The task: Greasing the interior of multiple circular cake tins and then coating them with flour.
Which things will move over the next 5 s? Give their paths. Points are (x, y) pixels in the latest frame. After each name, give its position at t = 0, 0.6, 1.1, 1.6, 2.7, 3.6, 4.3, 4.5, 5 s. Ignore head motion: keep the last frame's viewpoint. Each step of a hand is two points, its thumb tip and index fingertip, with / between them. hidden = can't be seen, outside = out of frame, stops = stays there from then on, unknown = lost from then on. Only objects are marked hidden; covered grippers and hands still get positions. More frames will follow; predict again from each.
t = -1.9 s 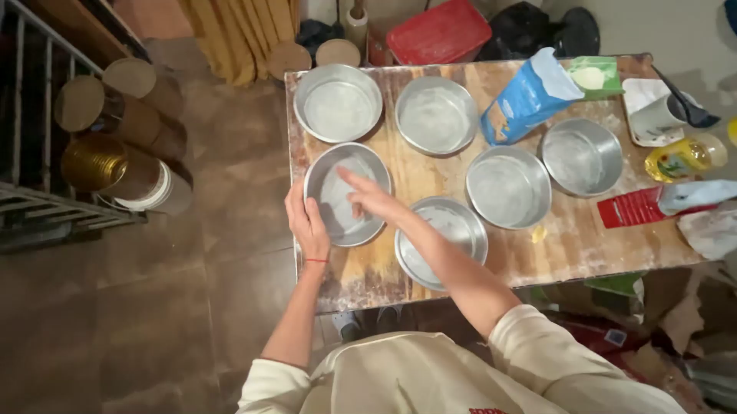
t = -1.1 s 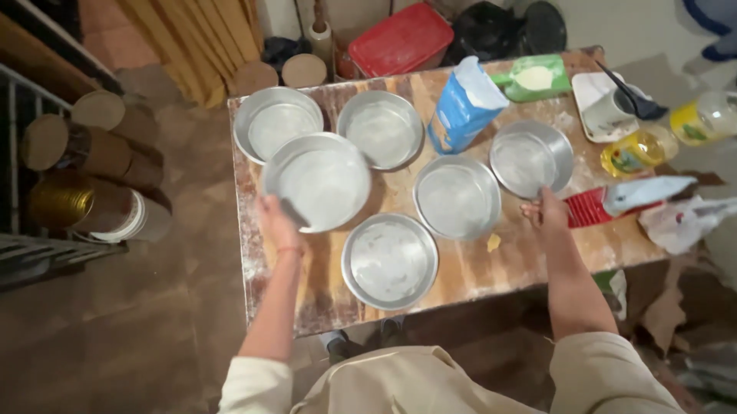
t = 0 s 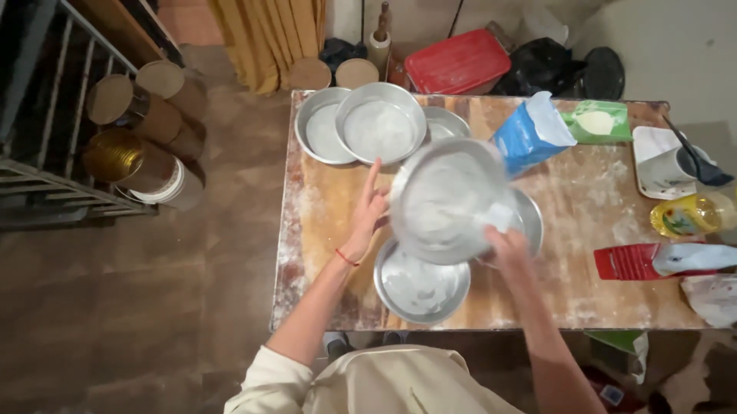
round aluminium cake tin: (451, 201) (304, 212) (296, 208) (283, 202) (285, 205) (285, 205) (292, 206) (291, 206) (305, 208)
left hand: (378, 197)/(374, 165) (292, 218)/(275, 185) (279, 211)/(265, 181) (270, 207)/(252, 176) (266, 207)/(253, 180) (278, 209)/(260, 180) (270, 197)/(261, 171) (267, 199)/(256, 172) (270, 195)/(273, 174)
right hand: (489, 227)/(481, 237) (341, 211)/(325, 167) (313, 190)/(296, 157) (327, 179)/(305, 149) (332, 213)/(317, 192) (320, 250)/(304, 242) (352, 226)/(328, 201) (351, 219)/(332, 198) (340, 234)/(312, 219)

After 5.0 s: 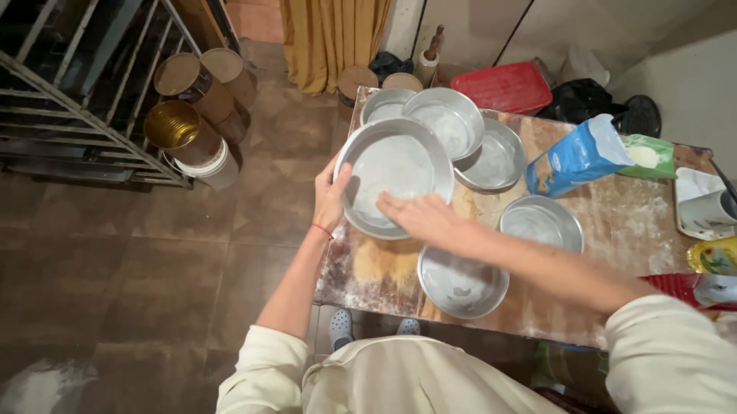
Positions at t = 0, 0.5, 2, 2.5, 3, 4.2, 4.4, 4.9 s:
round aluminium cake tin: (394, 178) (408, 197) (403, 186) (401, 175) (408, 187) (396, 176) (395, 173) (395, 162)
left hand: (349, 165)/(350, 147) (373, 158)/(385, 153) (365, 162)/(370, 153) (364, 170)/(356, 148) (368, 181)/(365, 165) (372, 161)/(368, 134) (370, 166)/(363, 140) (359, 168)/(348, 141)
right hand: (407, 213)/(382, 195) (402, 227)/(375, 222) (416, 191)/(399, 167) (400, 208)/(398, 193) (413, 175)/(414, 153) (430, 220)/(414, 190) (395, 234)/(372, 213) (412, 197)/(398, 172)

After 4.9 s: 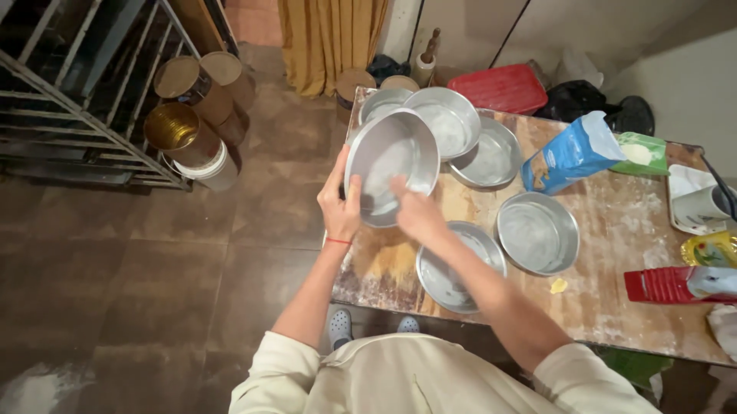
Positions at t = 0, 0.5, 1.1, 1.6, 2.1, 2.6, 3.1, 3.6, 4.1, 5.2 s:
round aluminium cake tin: (391, 168) (388, 164) (406, 183) (400, 187) (404, 190) (407, 195) (439, 213) (561, 249) (390, 201) (390, 222)
left hand: (356, 174)/(345, 148) (347, 172)/(335, 147) (362, 175)/(357, 153) (373, 174)/(371, 145) (382, 183)/(379, 154) (377, 195)/(368, 164) (405, 197)/(402, 173) (516, 238)/(522, 206) (341, 207)/(339, 199) (425, 253)/(422, 239)
right hand: (409, 202)/(394, 177) (399, 224)/(377, 210) (394, 188)/(372, 161) (443, 203)/(428, 193) (396, 242)/(381, 219) (382, 193)/(383, 149) (415, 239)/(401, 224) (509, 276)/(520, 252) (533, 297)/(531, 278) (450, 288)/(440, 267)

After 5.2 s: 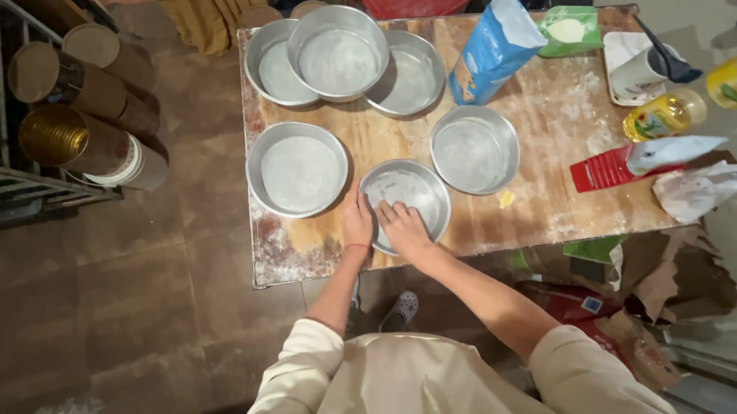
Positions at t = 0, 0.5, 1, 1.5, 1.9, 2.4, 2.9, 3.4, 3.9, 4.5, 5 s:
left hand: (361, 194)/(357, 181) (363, 195)/(361, 182) (362, 192)/(362, 179) (363, 194)/(362, 180) (364, 193)/(363, 180) (363, 194)/(363, 180) (372, 204)/(354, 183) (369, 198)/(371, 184) stops
right hand: (392, 226)/(379, 206) (407, 199)/(407, 175) (385, 214)/(374, 200) (398, 211)/(394, 192) (399, 219)/(390, 200) (383, 201)/(379, 185) (430, 213)/(413, 195) (394, 225)/(379, 200) (413, 218)/(395, 196) (405, 222)/(388, 200) (388, 231)/(375, 204)

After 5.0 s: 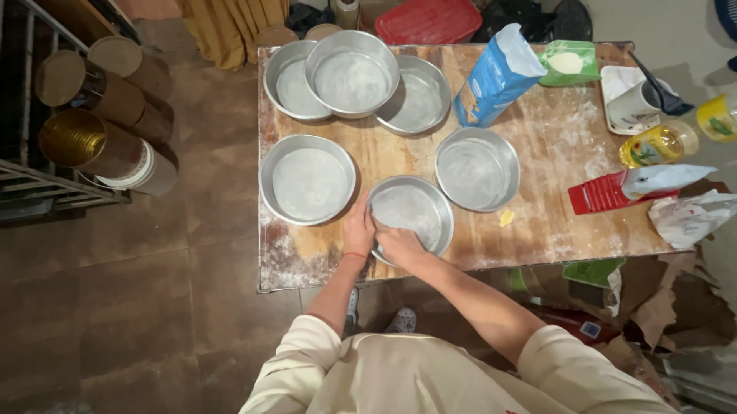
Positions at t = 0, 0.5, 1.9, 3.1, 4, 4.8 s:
left hand: (366, 210)/(367, 192) (368, 209)/(369, 193) (367, 209)/(368, 193) (359, 224)/(346, 206) (367, 202)/(368, 188) (370, 204)/(373, 190)
right hand: (386, 242)/(374, 215) (402, 213)/(400, 185) (402, 217)/(392, 194) (413, 219)/(409, 201) (390, 236)/(378, 228) (398, 224)/(388, 207)

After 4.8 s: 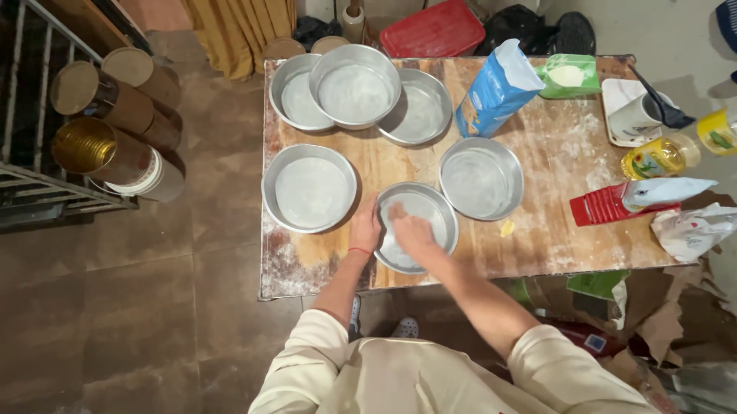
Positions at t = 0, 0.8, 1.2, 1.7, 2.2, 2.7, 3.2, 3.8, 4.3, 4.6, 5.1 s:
right hand: (402, 227)/(392, 210) (401, 240)/(388, 223) (397, 221)/(385, 198) (429, 221)/(424, 207) (427, 241)/(414, 221) (416, 225)/(427, 201) (404, 220)/(403, 196) (401, 222)/(385, 199) (386, 221)/(382, 194) (415, 233)/(388, 217) (409, 225)/(390, 206)

